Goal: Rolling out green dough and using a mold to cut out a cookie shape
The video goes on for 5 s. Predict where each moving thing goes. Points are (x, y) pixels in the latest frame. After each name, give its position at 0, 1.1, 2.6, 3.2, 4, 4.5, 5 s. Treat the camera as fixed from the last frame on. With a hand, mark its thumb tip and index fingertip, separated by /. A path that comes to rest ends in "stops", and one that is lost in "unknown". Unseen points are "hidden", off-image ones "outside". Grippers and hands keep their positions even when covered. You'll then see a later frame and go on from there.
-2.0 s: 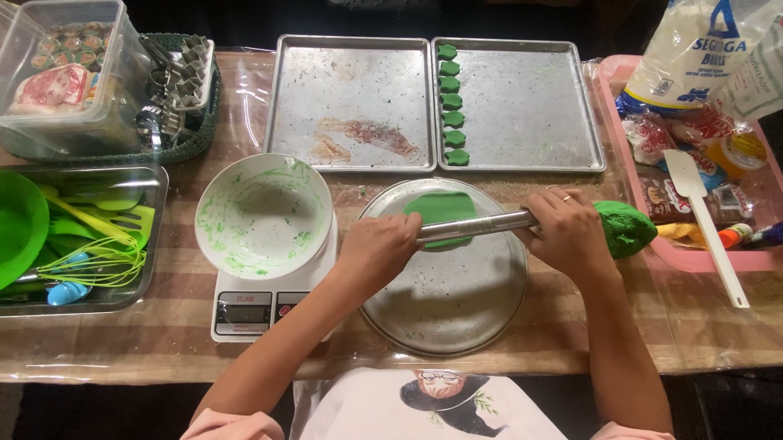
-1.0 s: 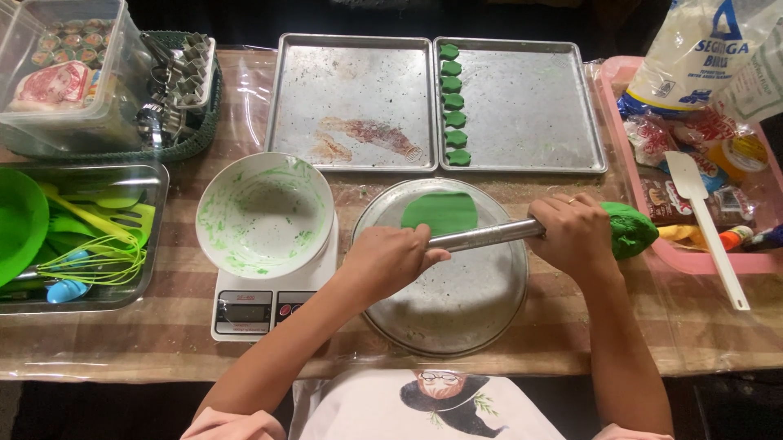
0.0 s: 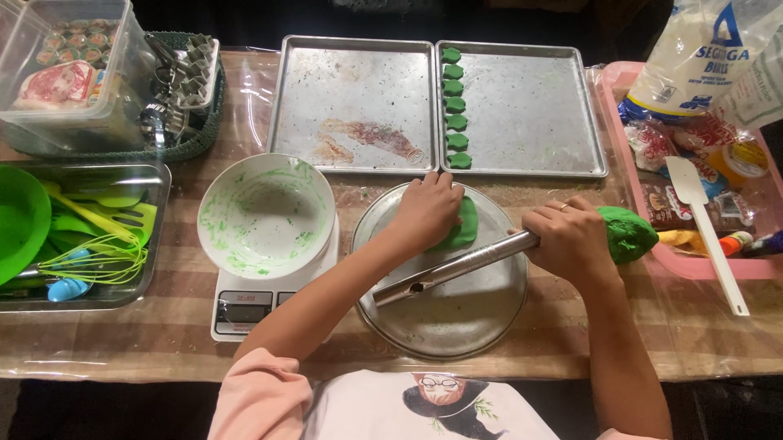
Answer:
metal rolling pin: (467, 263) (469, 261) (466, 270) (477, 228) (464, 224) stops
left hand: (456, 221)/(453, 197) (461, 218)/(461, 205) (440, 204)/(442, 187) (430, 248)/(422, 221) (413, 233)/(399, 215) stops
right hand: (530, 236)/(535, 234) (534, 235)/(533, 233) (529, 237)/(533, 238) (531, 239)/(531, 222) (496, 243)/(517, 227) (496, 240)/(512, 220) (497, 239)/(512, 219)

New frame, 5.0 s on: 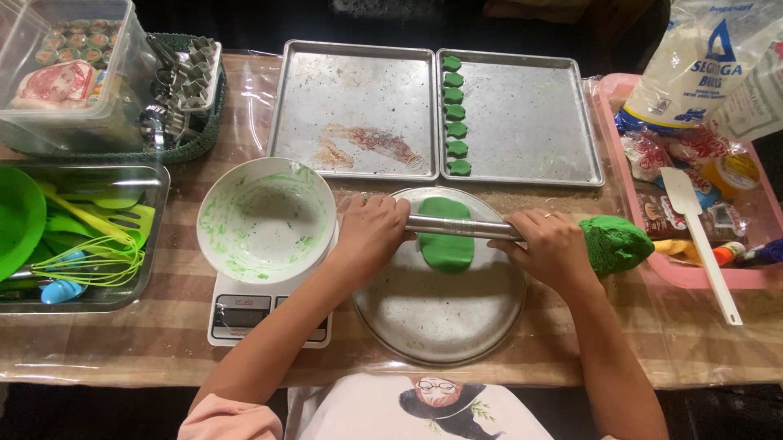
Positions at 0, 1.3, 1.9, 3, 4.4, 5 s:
left hand: (410, 234)/(395, 219) (413, 236)/(400, 218) (410, 236)/(400, 215) (407, 237)/(397, 219) (429, 220)/(401, 185) (417, 212)/(401, 185)
right hand: (494, 245)/(509, 225) (499, 241)/(511, 220) (498, 233)/(510, 210) (500, 239)/(507, 217) (479, 226)/(484, 188) (487, 211)/(486, 184)

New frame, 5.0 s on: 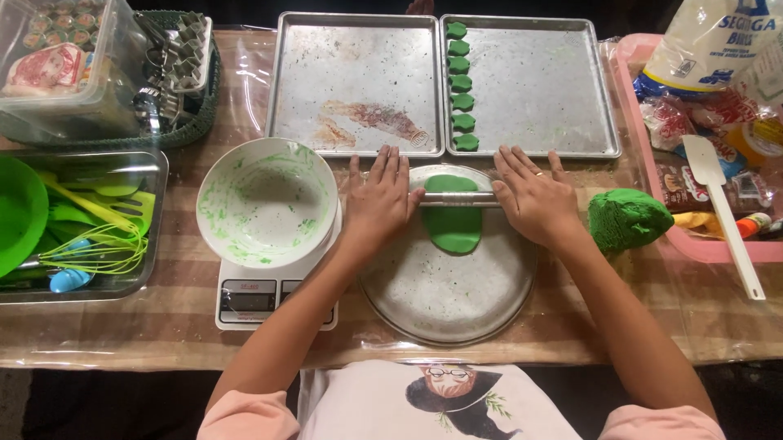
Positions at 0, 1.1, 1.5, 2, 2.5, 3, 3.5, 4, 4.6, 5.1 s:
metal rolling pin: (456, 199) (454, 213) (454, 219) (452, 250) (453, 256) (452, 256) (452, 255) (451, 250) (456, 211) (454, 200)
flattened green dough piece: (451, 215) (451, 215) (451, 215) (451, 215) (459, 219) (453, 221) (474, 205) (445, 210) stops
left hand: (422, 189)/(404, 162) (417, 216)/(407, 185) (409, 226)/(410, 196) (438, 256)/(442, 205) (459, 215)/(462, 177) (469, 200)/(469, 190) (466, 187)/(465, 173) (425, 199)/(416, 186) (412, 219)/(400, 206) (431, 182)/(410, 150)
right hand: (495, 185)/(494, 157) (497, 212)/(495, 181) (496, 226)/(497, 193) (500, 264)/(505, 236) (501, 266)/(506, 243) (500, 266)/(504, 241) (502, 265)/(505, 239) (503, 260)/(509, 237) (500, 218)/(508, 198) (482, 195)/(497, 158)

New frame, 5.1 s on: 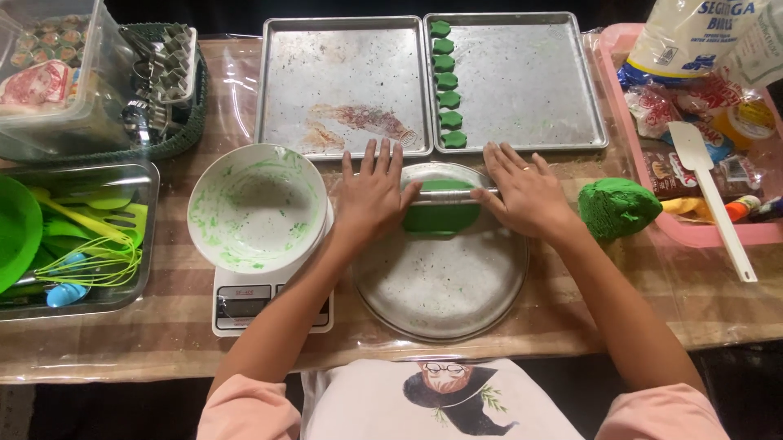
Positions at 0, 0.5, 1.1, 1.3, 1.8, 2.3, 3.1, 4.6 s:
metal rolling pin: (444, 197) (441, 184) (440, 191) (439, 195) (440, 203) (460, 220) (670, 157) (670, 157)
small metal cookie cutter: (549, 207) (549, 207) (549, 207) (549, 207) (549, 207) (549, 207) (549, 207) (435, 225)
left hand: (419, 180)/(398, 150) (394, 151)/(393, 117) (402, 157)/(387, 130) (409, 169)/(388, 139) (410, 191)/(388, 162) (402, 223)/(403, 200) (418, 224)/(421, 214) (417, 233)/(423, 219)
right hand: (471, 191)/(484, 154) (472, 160)/(478, 133) (474, 173)/(483, 140) (474, 180)/(485, 144) (476, 201)/(490, 159) (499, 229)/(514, 207) (636, 201)/(636, 172) (429, 230)/(422, 212)

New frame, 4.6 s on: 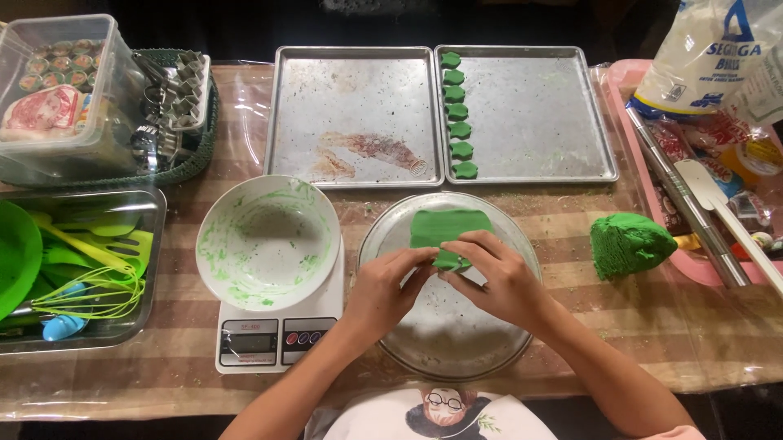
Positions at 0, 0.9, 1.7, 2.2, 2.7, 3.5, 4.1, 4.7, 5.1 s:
small metal cookie cutter: (449, 259) (465, 235) (440, 252) (438, 252) (432, 255) hidden hidden (437, 255) (435, 254)
left hand: (431, 267)/(439, 254) (415, 260)/(429, 259) (402, 262)/(409, 259) (402, 261)/(409, 256) (404, 261)/(408, 255) (405, 256)/(409, 243) (414, 268)/(419, 253) (419, 260)/(418, 261) (420, 258)/(419, 261)
right hand: (445, 266)/(438, 248) (463, 243)/(457, 219) (434, 267)/(434, 239) (432, 267)/(431, 241) (441, 271)/(434, 232) (422, 305)/(419, 249) (430, 300)/(422, 247) (450, 261)/(442, 254) (449, 259)/(449, 261)

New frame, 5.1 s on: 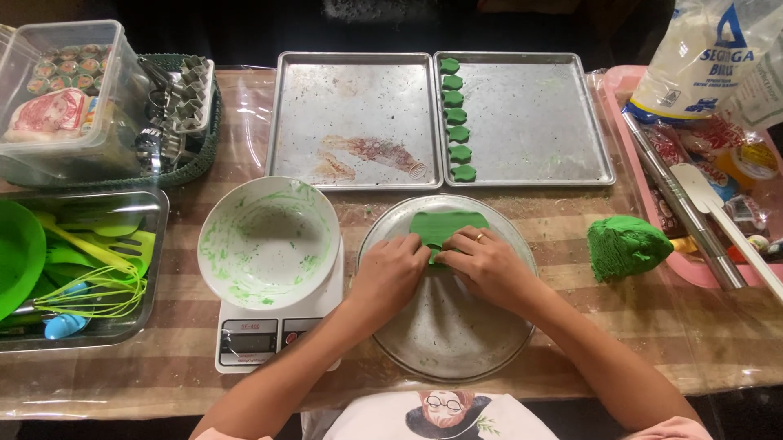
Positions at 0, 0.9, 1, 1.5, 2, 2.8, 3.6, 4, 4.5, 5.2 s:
small metal cookie cutter: (434, 257) (434, 257) (434, 257) (434, 259) (433, 259) (452, 250) (467, 237) stops
left hand: (419, 260)/(418, 264) (420, 262)/(419, 261) (420, 262)/(418, 260) (418, 260)/(418, 261) (418, 264)/(416, 262) (427, 259)/(427, 261) (432, 265)/(435, 244) (436, 274)/(437, 251) (417, 248)/(419, 231) (413, 247)/(414, 232)
right hand: (448, 262)/(447, 264) (448, 259)/(438, 254) (447, 258)/(439, 254) (445, 260)/(443, 258) (447, 256)/(443, 256) (443, 260)/(440, 233) (470, 250)/(464, 223) (464, 248)/(462, 225) (457, 244)/(454, 217) (456, 243)/(452, 218)

